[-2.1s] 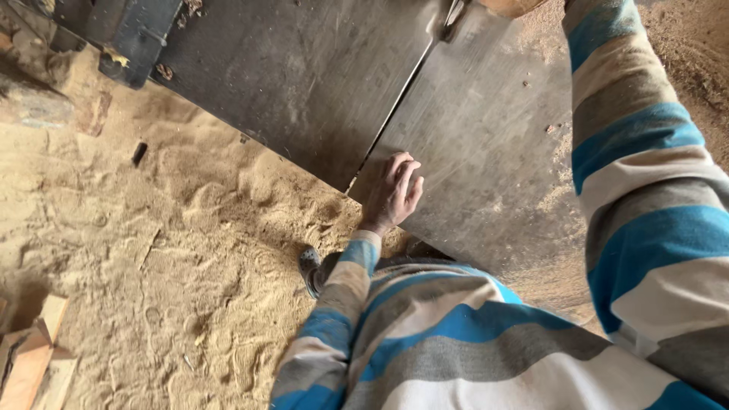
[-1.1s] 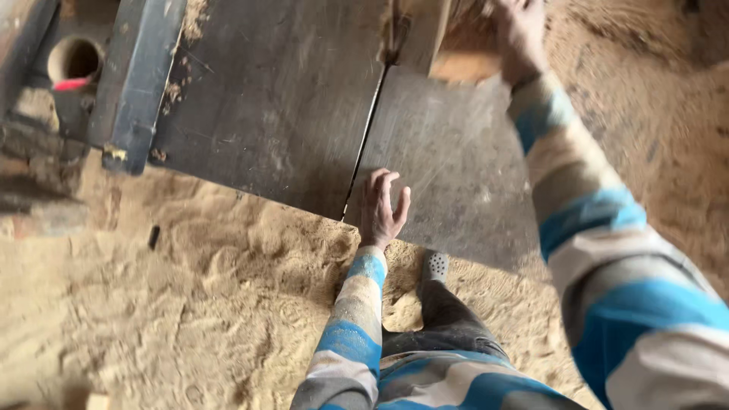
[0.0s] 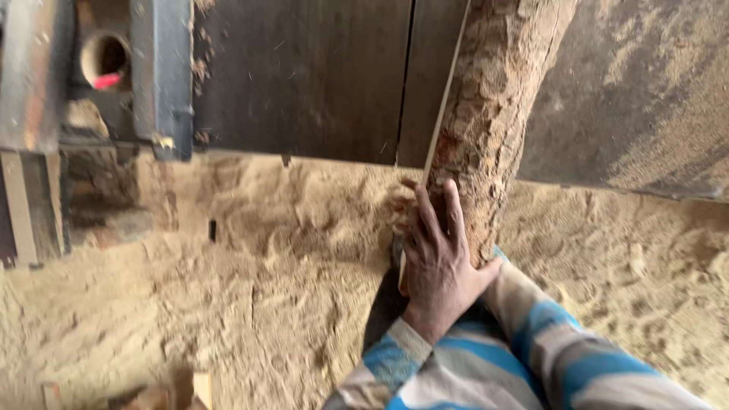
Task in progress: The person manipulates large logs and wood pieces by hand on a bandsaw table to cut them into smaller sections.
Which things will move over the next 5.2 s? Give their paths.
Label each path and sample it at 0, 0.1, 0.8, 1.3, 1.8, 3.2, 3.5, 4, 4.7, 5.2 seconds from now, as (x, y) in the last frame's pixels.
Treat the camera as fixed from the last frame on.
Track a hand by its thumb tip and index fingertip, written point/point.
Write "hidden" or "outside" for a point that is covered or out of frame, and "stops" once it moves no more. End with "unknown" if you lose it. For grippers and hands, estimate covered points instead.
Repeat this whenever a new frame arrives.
thick bark-covered log: (492, 108) (483, 115) (454, 180) (457, 156) (458, 151) (456, 42) (454, 42) (448, 47) (454, 17) (453, 1)
left hand: (500, 248)/(442, 175) (490, 254)/(429, 180) (405, 303)/(391, 240) (418, 263)/(402, 211) (423, 242)/(405, 195) (423, 108)/(408, 87) (421, 64)/(412, 50) (418, 135)/(394, 90) (426, 70)/(405, 27) (431, 29)/outside
right hand: (461, 187)/(444, 195) (466, 193)/(445, 201) (502, 265)/(487, 253) (499, 232)/(482, 229) (483, 225)/(502, 202) (443, 110)/(510, 63) (447, 70)/(511, 23) (446, 68)/(503, 29) outside outside

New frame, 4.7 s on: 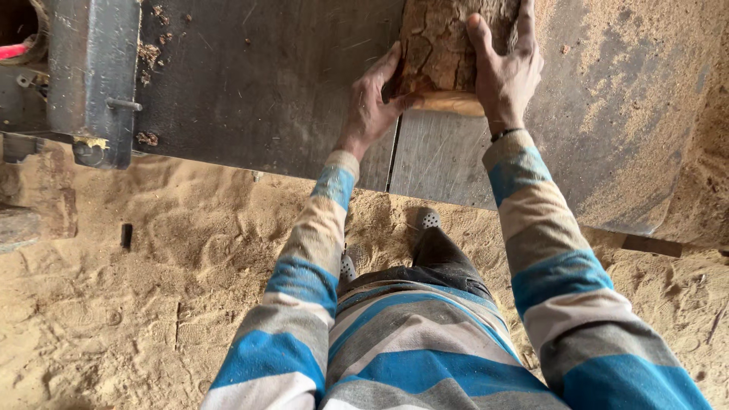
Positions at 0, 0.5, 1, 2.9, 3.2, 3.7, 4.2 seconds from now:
thick bark-covered log: (456, 46) (451, 20) hidden hidden hidden hidden hidden
flat rough bark slab: hidden hidden hidden hidden (496, 87) (413, 152) (297, 215)
left hand: (419, 103)/(395, 44) (426, 52)/outside (400, 86)/(375, 56) (505, 177)/(486, 123) (440, 196)/(406, 137) (376, 264)/(357, 224) (306, 309)/(279, 271)
right hand: (472, 26)/outside outside unknown

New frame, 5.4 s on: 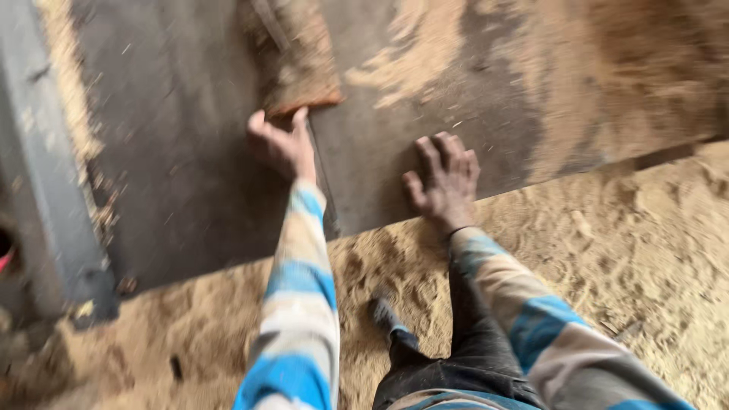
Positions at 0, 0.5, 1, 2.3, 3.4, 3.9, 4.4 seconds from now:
flat rough bark slab: (290, 46) outside outside hidden hidden hidden hidden
narrow reddish bark offcut: hidden hidden outside (343, 213) outside stops
left hand: (305, 110)/(264, 111) (464, 131)/(441, 114) (468, 150)/(444, 129) (375, 327)/(329, 301) (450, 92)/(415, 82) (524, 65)/(497, 43) (531, 76)/(487, 49)

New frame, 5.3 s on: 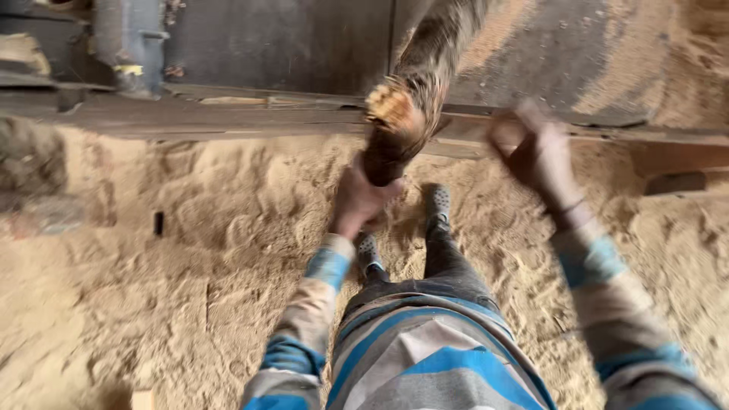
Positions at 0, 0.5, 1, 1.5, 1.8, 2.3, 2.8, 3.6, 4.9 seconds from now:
crooked bark piece with branch stub: (419, 74) (389, 28) (502, 82) (481, 104) (425, 94) (408, 68) (420, 34) (412, 65) (398, 58)
left hand: (399, 182)/(374, 157) (296, 153)/(268, 86) unknown

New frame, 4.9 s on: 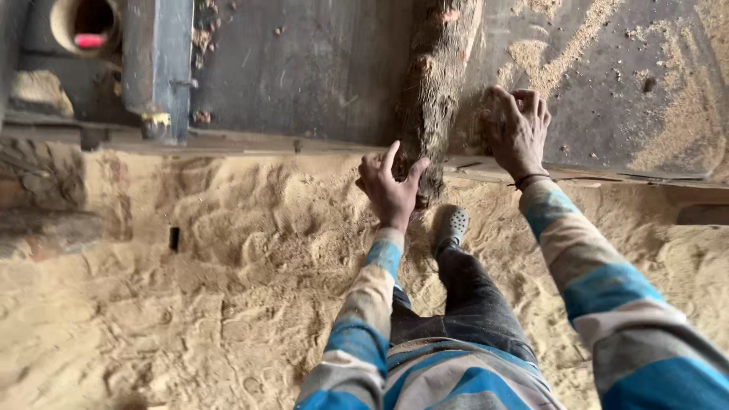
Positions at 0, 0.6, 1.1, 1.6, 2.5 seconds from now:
crooked bark piece with branch stub: (435, 80) (430, 25) outside outside hidden
left hand: (425, 161)/(394, 144) (394, 35)/(386, 42) (457, 58)/(441, 60) (615, 90)/(596, 73) (574, 67)/(530, 56)
right hand: (482, 115)/(493, 91) (480, 116)/(488, 91) (499, 115)/(508, 89) unknown

